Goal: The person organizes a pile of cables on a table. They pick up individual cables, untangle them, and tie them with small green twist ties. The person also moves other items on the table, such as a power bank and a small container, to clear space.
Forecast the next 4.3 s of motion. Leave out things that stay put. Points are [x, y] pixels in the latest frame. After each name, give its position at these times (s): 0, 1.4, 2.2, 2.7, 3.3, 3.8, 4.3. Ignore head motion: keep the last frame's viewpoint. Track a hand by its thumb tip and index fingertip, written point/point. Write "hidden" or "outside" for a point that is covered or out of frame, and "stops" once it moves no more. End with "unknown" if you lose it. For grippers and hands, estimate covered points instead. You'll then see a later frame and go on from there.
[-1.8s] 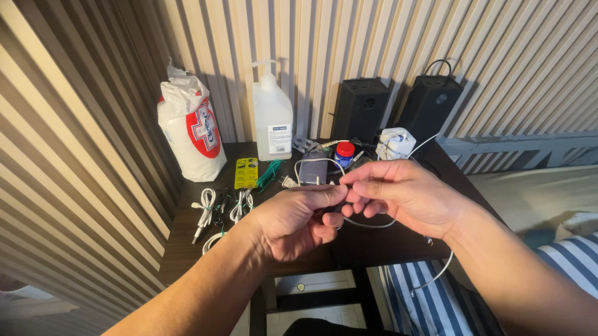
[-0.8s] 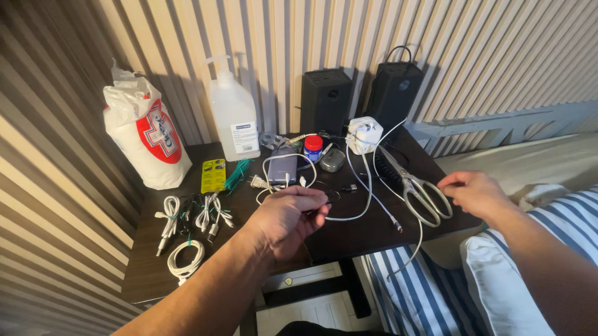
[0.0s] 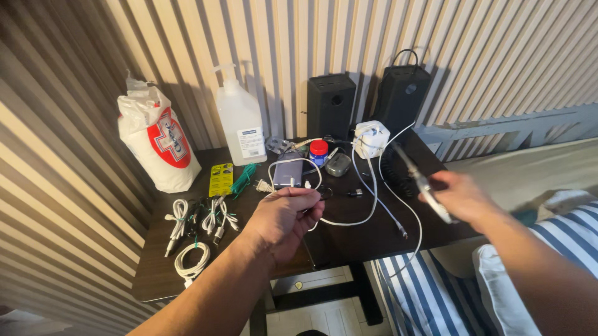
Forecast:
short black cable: [320, 194] [297, 194] [294, 192] [308, 186] [288, 190] [285, 193] [275, 198]
large scissors: [425, 188] [430, 207] stops
green twist tie: hidden [414, 176] [360, 178] [302, 180] hidden hidden hidden
left hand: [314, 193]/[312, 192] [286, 195]/[287, 195] [283, 193]/[285, 193] [296, 187]/[298, 184] [274, 180]/[272, 181] [279, 184]/[280, 184] [278, 199]/[281, 198]
right hand: [423, 197]/[430, 182] [424, 181]/[421, 174] [394, 142]/[391, 142] [319, 189]/[310, 186] [297, 198]/[294, 190] [293, 194]/[286, 198] [295, 192]/[286, 188]

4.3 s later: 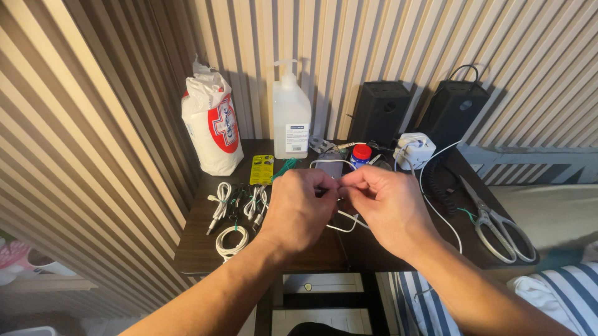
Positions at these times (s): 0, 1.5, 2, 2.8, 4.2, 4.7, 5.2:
short black cable: [329, 191] [333, 183] [327, 197] [312, 187] [316, 220] [327, 226] [299, 225]
green twist tie: hidden hidden hidden hidden [321, 215] [312, 217] [303, 218]
left hand: [332, 193]/[334, 193] [334, 169]/[332, 170] [327, 186]/[323, 192] [318, 199]/[316, 192] [309, 211]/[315, 209] [325, 216]/[329, 216] [299, 224]/[300, 216]
right hand: [350, 189]/[340, 183] [354, 184]/[351, 175] [342, 198]/[340, 190] [325, 190]/[325, 201] [332, 222]/[327, 210] [342, 220]/[346, 217] [311, 221]/[308, 214]

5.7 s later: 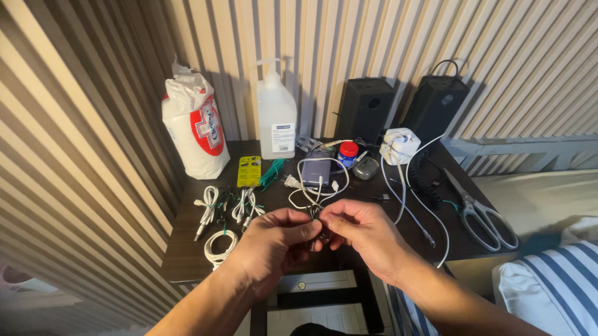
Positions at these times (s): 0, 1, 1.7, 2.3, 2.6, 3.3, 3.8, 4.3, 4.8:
short black cable: [316, 227] [263, 207] [261, 222] stops
short white USB cable: [301, 199] [301, 199] [336, 223] [285, 161] [284, 177] [324, 173] [316, 183] [330, 186] [339, 199]
green twist tie: [316, 220] hidden [258, 217] hidden hidden hidden hidden hidden hidden
left hand: [315, 225]/[311, 225] [266, 205]/[256, 201] [322, 225]/[324, 225] [274, 155]/[280, 151] [251, 146]/[257, 167] [313, 176]/[326, 184] [306, 172]/[323, 177] [330, 180]/[339, 187] [339, 189]/[334, 194]
right hand: [326, 218]/[317, 222] [357, 208]/[359, 198] [366, 205]/[369, 202] [307, 193]/[304, 179] [331, 163]/[337, 181] [342, 163]/[327, 164] [325, 206]/[320, 195] [352, 184]/[344, 175] [361, 185]/[345, 187]

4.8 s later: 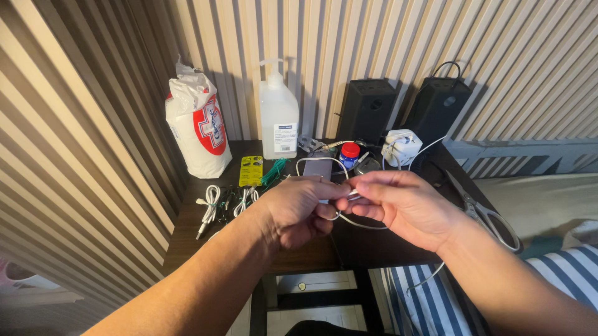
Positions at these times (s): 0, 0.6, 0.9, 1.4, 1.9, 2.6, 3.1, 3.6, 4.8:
short white USB cable: [348, 196] [346, 217] [361, 233] [351, 200] [342, 197] [343, 190] [360, 171] [358, 197] [332, 196]
green twist tie: [457, 207] [457, 207] [457, 207] [457, 207] hidden hidden [376, 188] [353, 192] hidden
left hand: [346, 187]/[342, 191] [347, 202]/[350, 212] [356, 235]/[361, 231] [346, 203]/[347, 199] [336, 202]/[336, 199] [340, 195]/[336, 192] [352, 175]/[352, 173] [347, 200]/[345, 194] [338, 198]/[330, 180]
right hand: [368, 183]/[352, 185] [371, 205]/[364, 207] [385, 220]/[377, 217] [457, 203]/[459, 202] [458, 196]/[453, 193] [454, 208]/[450, 207] [394, 190]/[385, 181] [359, 203]/[354, 188] [357, 180]/[356, 172]

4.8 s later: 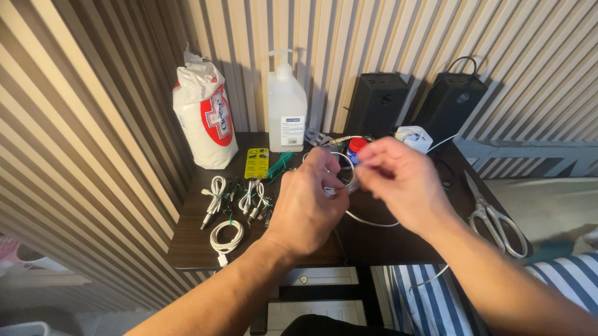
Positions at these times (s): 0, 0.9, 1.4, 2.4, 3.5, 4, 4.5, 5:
short white USB cable: [335, 187] [326, 206] [322, 216] [301, 229] hidden hidden hidden hidden
short thin white cable: [309, 188] [309, 188] [309, 188] [309, 188] [306, 190] [320, 128] [348, 154] [331, 148]
left hand: [340, 189]/[332, 171] [349, 229]/[361, 203] [332, 208]/[325, 217] [298, 218]/[303, 232] [267, 184]/[256, 190] [305, 142]/[301, 137] [323, 132]/[332, 141] [313, 123]/[319, 139]
right hand: [360, 172]/[360, 163] [362, 225]/[363, 236] [338, 216]/[335, 218] [309, 227]/[312, 227] [319, 207]/[316, 196] [344, 131]/[338, 137] [368, 158]/[363, 154] [341, 190]/[334, 172]

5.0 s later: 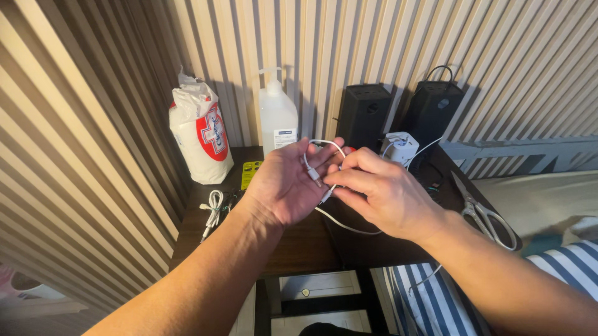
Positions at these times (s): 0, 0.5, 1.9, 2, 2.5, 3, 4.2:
large scissors: [475, 208] [475, 208] [475, 208] [475, 208] [475, 208] [490, 200] [468, 208]
short thin white cable: [323, 159] [331, 178] [359, 208] [366, 213] [368, 213] [359, 210] [352, 211]
left hand: [305, 135]/[311, 150] [324, 161]/[335, 165] [357, 209]/[353, 217] [364, 215]/[357, 221] [358, 211]/[358, 219] [350, 205]/[349, 213] [343, 206]/[342, 212]
right hand: [335, 196]/[327, 180] [339, 174]/[337, 184] [372, 206]/[372, 204] [377, 210]/[377, 207] [433, 204]/[433, 191] [482, 229]/[495, 215] [472, 229]/[479, 207]

